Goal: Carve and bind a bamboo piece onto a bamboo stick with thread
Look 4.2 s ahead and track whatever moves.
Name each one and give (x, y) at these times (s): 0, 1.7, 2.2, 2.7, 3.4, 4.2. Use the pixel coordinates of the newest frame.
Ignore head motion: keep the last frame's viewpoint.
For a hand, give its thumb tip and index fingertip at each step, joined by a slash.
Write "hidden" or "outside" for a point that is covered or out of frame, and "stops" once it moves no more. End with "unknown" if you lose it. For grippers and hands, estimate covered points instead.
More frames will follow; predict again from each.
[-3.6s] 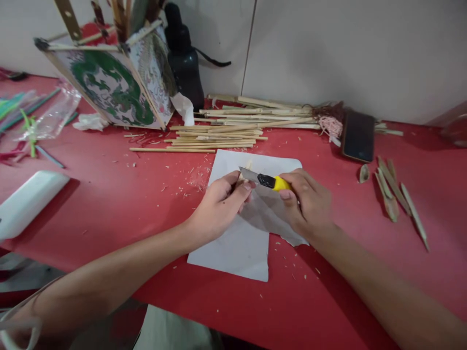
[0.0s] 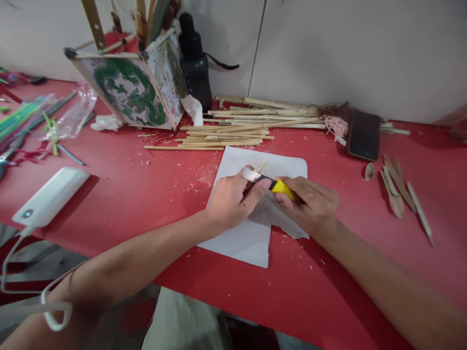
yellow utility knife: (279, 187) (289, 185) (289, 185) (289, 185) (302, 187) (281, 200)
small pointed bamboo piece: (258, 169) (255, 189) (232, 161) (237, 161) (254, 168) (262, 177)
left hand: (270, 181)/(252, 190) (252, 191)/(239, 209) (239, 155)/(229, 178) (240, 158)/(241, 176) (255, 167)/(253, 184) (270, 187)/(255, 193)

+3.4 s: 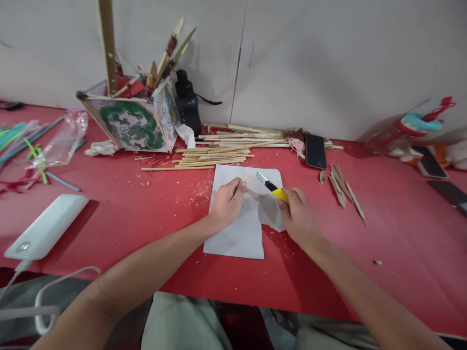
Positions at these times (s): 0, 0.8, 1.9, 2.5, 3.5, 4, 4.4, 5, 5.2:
yellow utility knife: (279, 193) (266, 204) (267, 208) (267, 206) (269, 207) (266, 209) (266, 210) (268, 211) (269, 211)
small pointed bamboo piece: (244, 182) (250, 188) (253, 192) (253, 192) (255, 192) (256, 192) (257, 191) (259, 194) (260, 194)
left hand: (244, 181)/(244, 194) (257, 195)/(247, 201) (261, 195)/(249, 204) (264, 195)/(252, 203) (263, 195)/(252, 205) (262, 197)/(252, 205) (261, 198)/(251, 206) (260, 201)/(253, 207) (262, 203)/(254, 207)
right hand: (280, 200)/(278, 191) (267, 211)/(264, 200) (268, 215)/(264, 203) (267, 213)/(264, 203) (265, 214)/(266, 202) (265, 216)/(264, 205) (263, 215)/(262, 206) (263, 213)/(265, 209) (263, 214)/(264, 211)

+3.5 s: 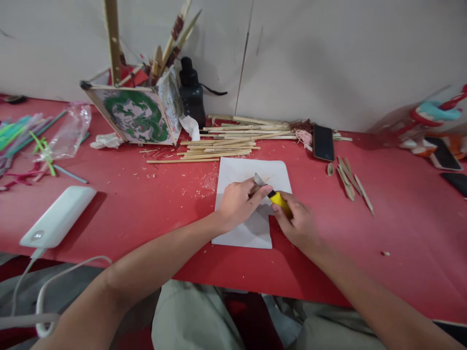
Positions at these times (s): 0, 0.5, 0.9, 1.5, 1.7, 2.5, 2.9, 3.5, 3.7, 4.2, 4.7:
yellow utility knife: (277, 198) (274, 200) (274, 201) (277, 202) (277, 202) (277, 205) (277, 204) (277, 205) stops
small pointed bamboo piece: (263, 183) (264, 183) (264, 182) (267, 185) (268, 185) (270, 188) (269, 189) (270, 190) (271, 192) stops
left hand: (271, 186)/(259, 197) (270, 188)/(259, 197) (269, 189)/(259, 198) (268, 192)/(261, 198) (270, 194)/(261, 199) (277, 194)/(260, 203) (278, 193)/(260, 203) (276, 199)/(263, 202) (276, 195)/(258, 206) (275, 200)/(263, 205) (273, 201)/(262, 206)
right hand: (273, 205)/(273, 194) (273, 207)/(271, 196) (271, 206)/(269, 197) (270, 204)/(272, 201) (271, 206)/(271, 203) (269, 205)/(273, 204) (270, 205)/(273, 203) (271, 208)/(272, 206) (272, 206)/(273, 204) (271, 210)/(274, 210) (272, 209)/(275, 211)

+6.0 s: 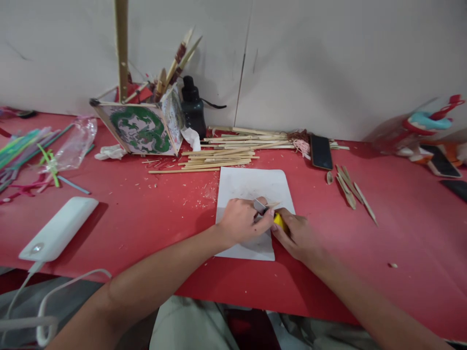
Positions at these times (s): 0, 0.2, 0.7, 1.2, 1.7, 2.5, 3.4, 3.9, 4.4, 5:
yellow utility knife: (277, 219) (278, 218) (280, 216) (281, 217) (280, 218) (250, 178) (245, 188) stops
small pointed bamboo piece: (271, 205) (271, 205) (271, 203) (271, 203) (270, 204) (235, 166) (230, 179) (227, 177) stops
left hand: (270, 211)/(263, 215) (272, 211)/(264, 215) (276, 208)/(258, 218) (277, 209)/(262, 215) (276, 209)/(261, 215) (243, 170)/(230, 186) (240, 185)/(218, 197) (238, 184)/(221, 195) stops
right hand: (271, 221)/(273, 221) (271, 220)/(273, 221) (272, 217)/(276, 218) (272, 218)/(276, 218) (272, 219)/(275, 219) (252, 181)/(248, 175) (237, 189)/(240, 189) stops

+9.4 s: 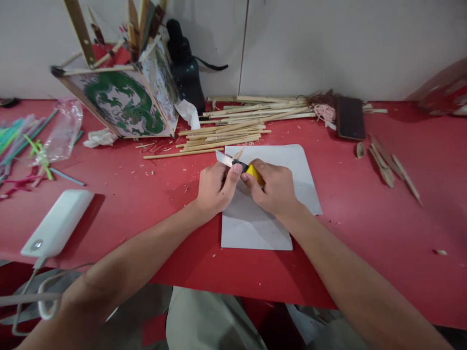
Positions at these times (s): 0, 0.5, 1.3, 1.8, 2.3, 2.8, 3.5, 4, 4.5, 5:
left hand: (242, 165)/(228, 181) (243, 167)/(236, 173) (244, 166)/(236, 172) (246, 166)/(230, 177) (243, 166)/(232, 177) (242, 166)/(233, 177) (245, 167)/(232, 177) (243, 169)/(231, 180) (247, 166)/(228, 179) (242, 165)/(232, 174)
right hand: (241, 173)/(249, 173) (243, 168)/(253, 174) (245, 167)/(257, 175) (244, 167)/(256, 175) (243, 168)/(255, 176) (241, 168)/(255, 179) (243, 168)/(256, 177) (241, 172)/(257, 180) stops

